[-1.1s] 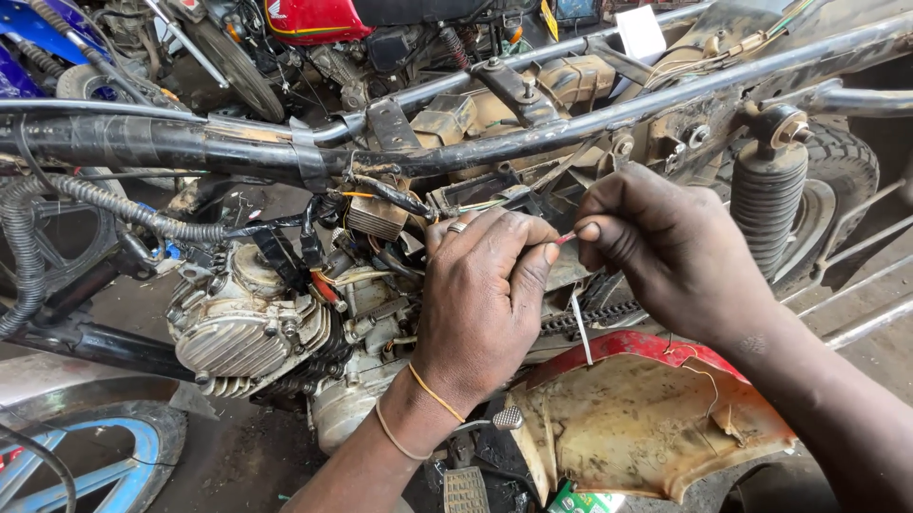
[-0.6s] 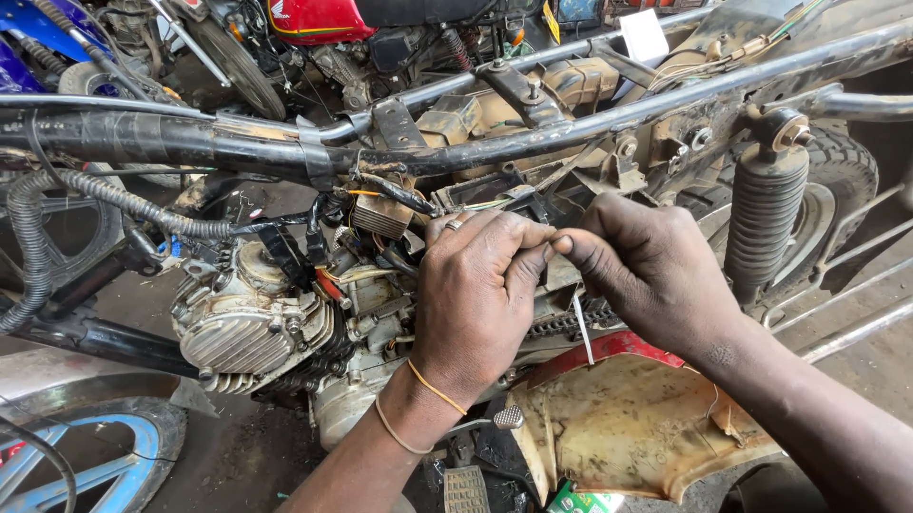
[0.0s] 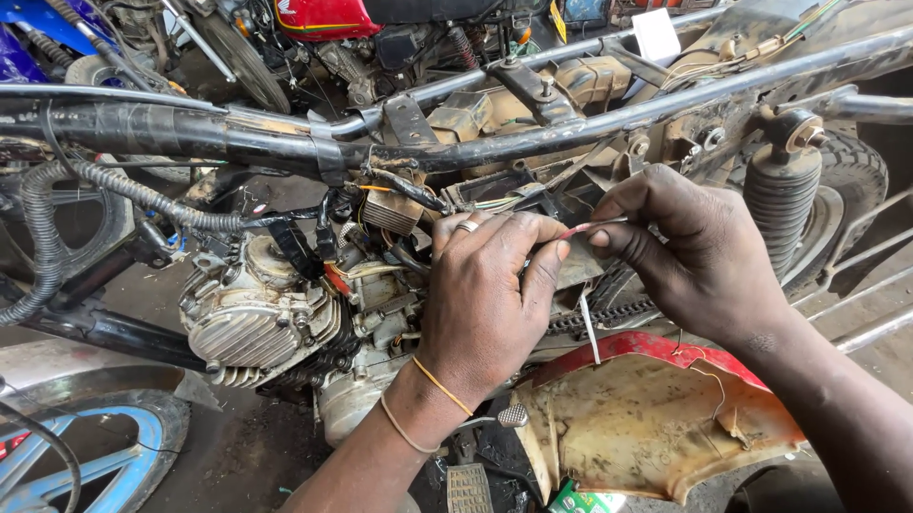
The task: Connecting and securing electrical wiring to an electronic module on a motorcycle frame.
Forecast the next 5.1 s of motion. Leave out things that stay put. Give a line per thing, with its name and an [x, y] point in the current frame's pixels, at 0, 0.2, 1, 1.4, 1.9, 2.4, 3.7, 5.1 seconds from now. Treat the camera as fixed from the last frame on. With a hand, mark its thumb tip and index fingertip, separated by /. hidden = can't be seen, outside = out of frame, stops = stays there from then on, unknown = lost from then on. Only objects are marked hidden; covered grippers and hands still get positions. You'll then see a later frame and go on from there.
thin red electrical wires: [576, 229] [573, 237] [577, 239] [567, 244] [559, 247] hidden [525, 249] [529, 247]
left hand: [564, 244]/[563, 244] [558, 248]/[561, 259] [555, 249]/[558, 258] [556, 250]/[555, 263] [562, 251]/[551, 254] [559, 263]/[561, 257] [502, 225]/[505, 234] [498, 242]/[541, 228]
right hand: [591, 234]/[605, 229] [586, 242]/[605, 241] [588, 258]/[594, 233] [578, 247]/[594, 246] [563, 259]/[589, 260] [575, 265]/[621, 274] [532, 305]/[578, 319] [539, 252]/[544, 242]

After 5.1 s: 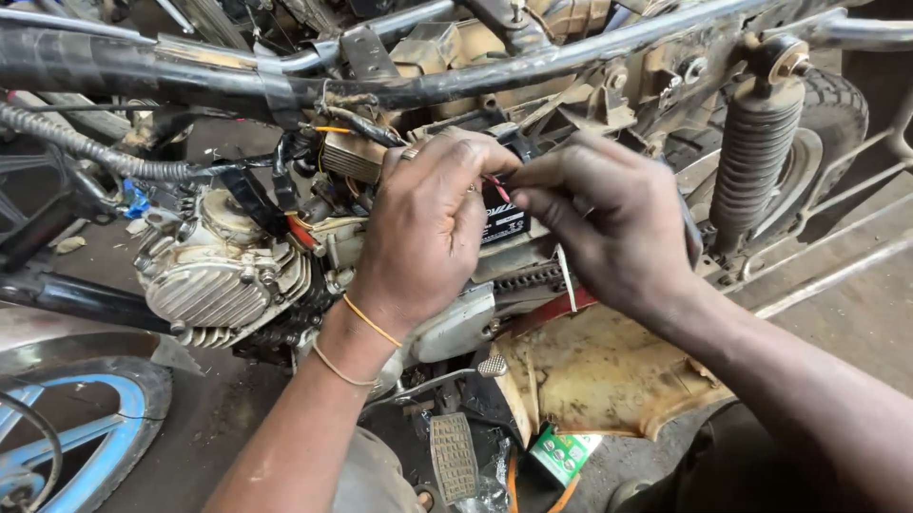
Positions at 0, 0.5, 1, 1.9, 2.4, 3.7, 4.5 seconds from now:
thin red electrical wires: [501, 190] [522, 193] [530, 184] [525, 174] [531, 142] [534, 169] [529, 172]
left hand: [468, 185]/[513, 168] [506, 186]/[505, 193] [503, 195]/[512, 192] [509, 160]/[488, 179] [497, 140]/[499, 168] [508, 151]/[498, 174] [542, 176]/[531, 174]
right hand: [512, 195]/[517, 184] [551, 162]/[530, 182] [522, 197]/[550, 230] [545, 177]/[541, 188] [538, 163]/[534, 154] [542, 198]/[538, 185] [540, 185]/[552, 184]

